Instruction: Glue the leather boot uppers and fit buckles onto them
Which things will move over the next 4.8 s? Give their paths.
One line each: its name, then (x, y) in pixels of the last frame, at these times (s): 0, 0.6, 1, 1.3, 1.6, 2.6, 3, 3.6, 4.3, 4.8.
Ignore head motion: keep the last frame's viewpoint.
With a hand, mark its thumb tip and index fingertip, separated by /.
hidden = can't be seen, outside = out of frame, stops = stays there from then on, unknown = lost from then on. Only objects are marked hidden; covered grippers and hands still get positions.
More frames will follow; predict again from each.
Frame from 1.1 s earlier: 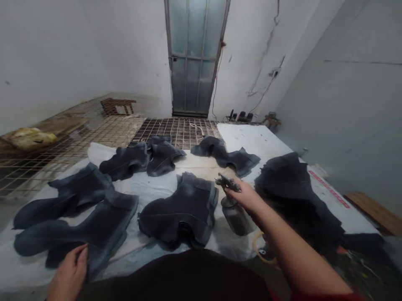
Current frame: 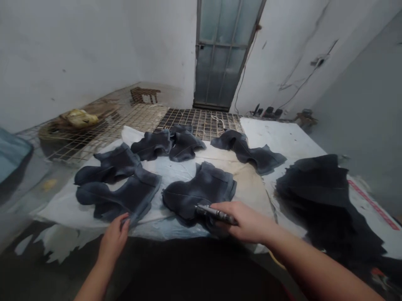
metal spray gun with canister: (215, 220) (229, 207) (263, 215) (279, 227) (275, 225) (230, 176) (259, 191) (264, 233) (218, 222) (220, 203)
black leather boot upper: (198, 192) (195, 196) (203, 191) (205, 184) (192, 177) (155, 156) stops
left hand: (127, 221)/(128, 216) (197, 219)/(197, 219) (209, 212)/(210, 216) (213, 202)/(214, 203) unknown
right hand: (220, 225)/(213, 223) (224, 203)/(215, 193) (263, 212)/(256, 196) (280, 227)/(272, 211) (276, 227)/(267, 212) (225, 169)/(222, 167) (253, 181)/(248, 179) (262, 234)/(248, 221) (224, 227)/(211, 221) (216, 200)/(208, 198)

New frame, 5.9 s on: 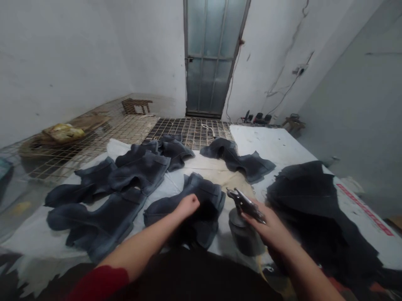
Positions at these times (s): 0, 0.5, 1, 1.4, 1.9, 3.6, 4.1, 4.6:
metal spray gun with canister: (245, 216) (233, 233) (192, 227) (193, 245) (231, 250) (221, 210) (214, 218) (265, 235)
black leather boot upper: (192, 202) (73, 117) (47, 210) (40, 214) (59, 214) stops
left hand: (197, 201)/(196, 204) (48, 94)/(36, 92) (69, 223)/(72, 218) (70, 225)/(59, 216) (110, 218)/(106, 205) unknown
right hand: (243, 213)/(238, 201) (230, 230)/(225, 214) (190, 230)/(182, 221) (195, 251)/(184, 243) (229, 252)/(216, 237) (216, 209)/(208, 201) (216, 219)/(206, 205) (269, 230)/(270, 223)

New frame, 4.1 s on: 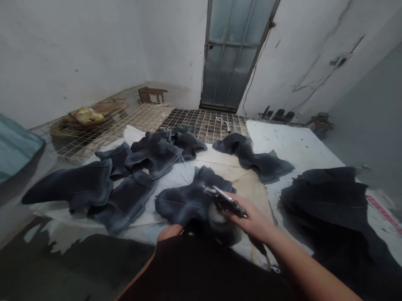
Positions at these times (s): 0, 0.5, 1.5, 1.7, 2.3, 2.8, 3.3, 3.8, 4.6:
metal spray gun with canister: (224, 211) (277, 235) (274, 235) (274, 235) (298, 279) (280, 226) (278, 238) stops
black leather boot upper: (192, 201) (196, 201) (203, 197) (204, 196) (202, 196) (202, 196) (201, 200) (196, 195) (198, 198)
right hand: (227, 211)/(218, 197) (283, 230)/(282, 224) (283, 232)/(284, 229) (286, 239)/(283, 238) (315, 291)/(308, 287) (291, 235)/(291, 229) (264, 250)/(280, 241) (185, 221)/(183, 218) (181, 218)/(181, 212)

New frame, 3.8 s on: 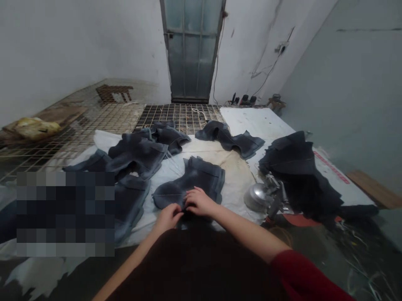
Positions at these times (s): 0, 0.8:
left hand: (182, 213)/(181, 214) (176, 200)/(176, 195)

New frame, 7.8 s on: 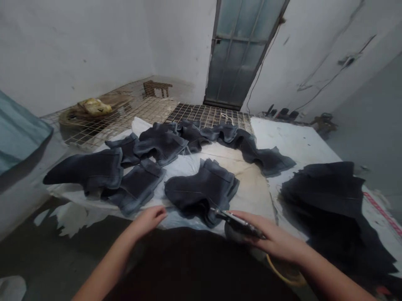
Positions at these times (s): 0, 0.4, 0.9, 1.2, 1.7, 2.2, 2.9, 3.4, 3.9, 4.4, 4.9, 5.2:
metal spray gun with canister: (239, 228) (259, 229) (217, 203) (219, 217) (261, 219) (278, 238) (268, 232) (262, 227) (260, 223) (257, 218) (244, 201) (246, 188)
black leather boot upper: (201, 188) (202, 183) (200, 186) (199, 187) (201, 186) (202, 184) (208, 183) (208, 178) (203, 115) (185, 131) (182, 136) (182, 136)
left hand: (167, 214)/(165, 218) (213, 212)/(213, 213) unknown
right hand: (243, 238)/(229, 215) (264, 235)/(254, 214) (214, 202)/(202, 187) (220, 223)/(206, 215) (270, 221)/(259, 200) (285, 242)/(277, 222) (271, 235)/(267, 218) (263, 230)/(260, 215) (260, 226)/(257, 213) (257, 221)/(256, 208) (239, 192)/(235, 185) (240, 176)/(238, 172)

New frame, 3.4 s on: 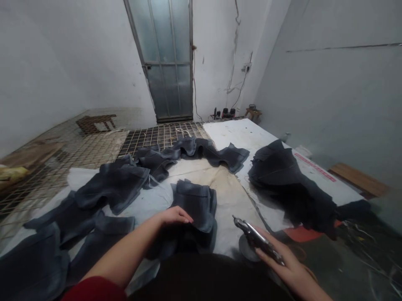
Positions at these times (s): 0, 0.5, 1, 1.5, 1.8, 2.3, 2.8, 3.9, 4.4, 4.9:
metal spray gun with canister: (254, 243) (251, 240) (246, 234) (229, 220) (225, 204) (232, 243) (225, 250) (190, 239) (203, 207) (203, 206)
black leather boot upper: (188, 207) (158, 145) (147, 166) (145, 171) stops
left hand: (192, 222)/(190, 221) (147, 120)/(146, 125) (158, 168)/(160, 165) (169, 196)/(170, 190) (185, 204)/(185, 196) (185, 214)/(184, 204) (127, 248)/(127, 235) (133, 282)/(134, 269) (193, 257)/(192, 234) (198, 253)/(198, 254)
right hand: (256, 249)/(248, 229) (252, 245)/(244, 227) (247, 239)/(241, 222) (220, 213)/(215, 206) (215, 194)/(212, 190) (231, 247)/(219, 232) (225, 255)/(209, 235) (178, 234)/(169, 226) (194, 199)/(189, 195) (191, 201)/(184, 193)

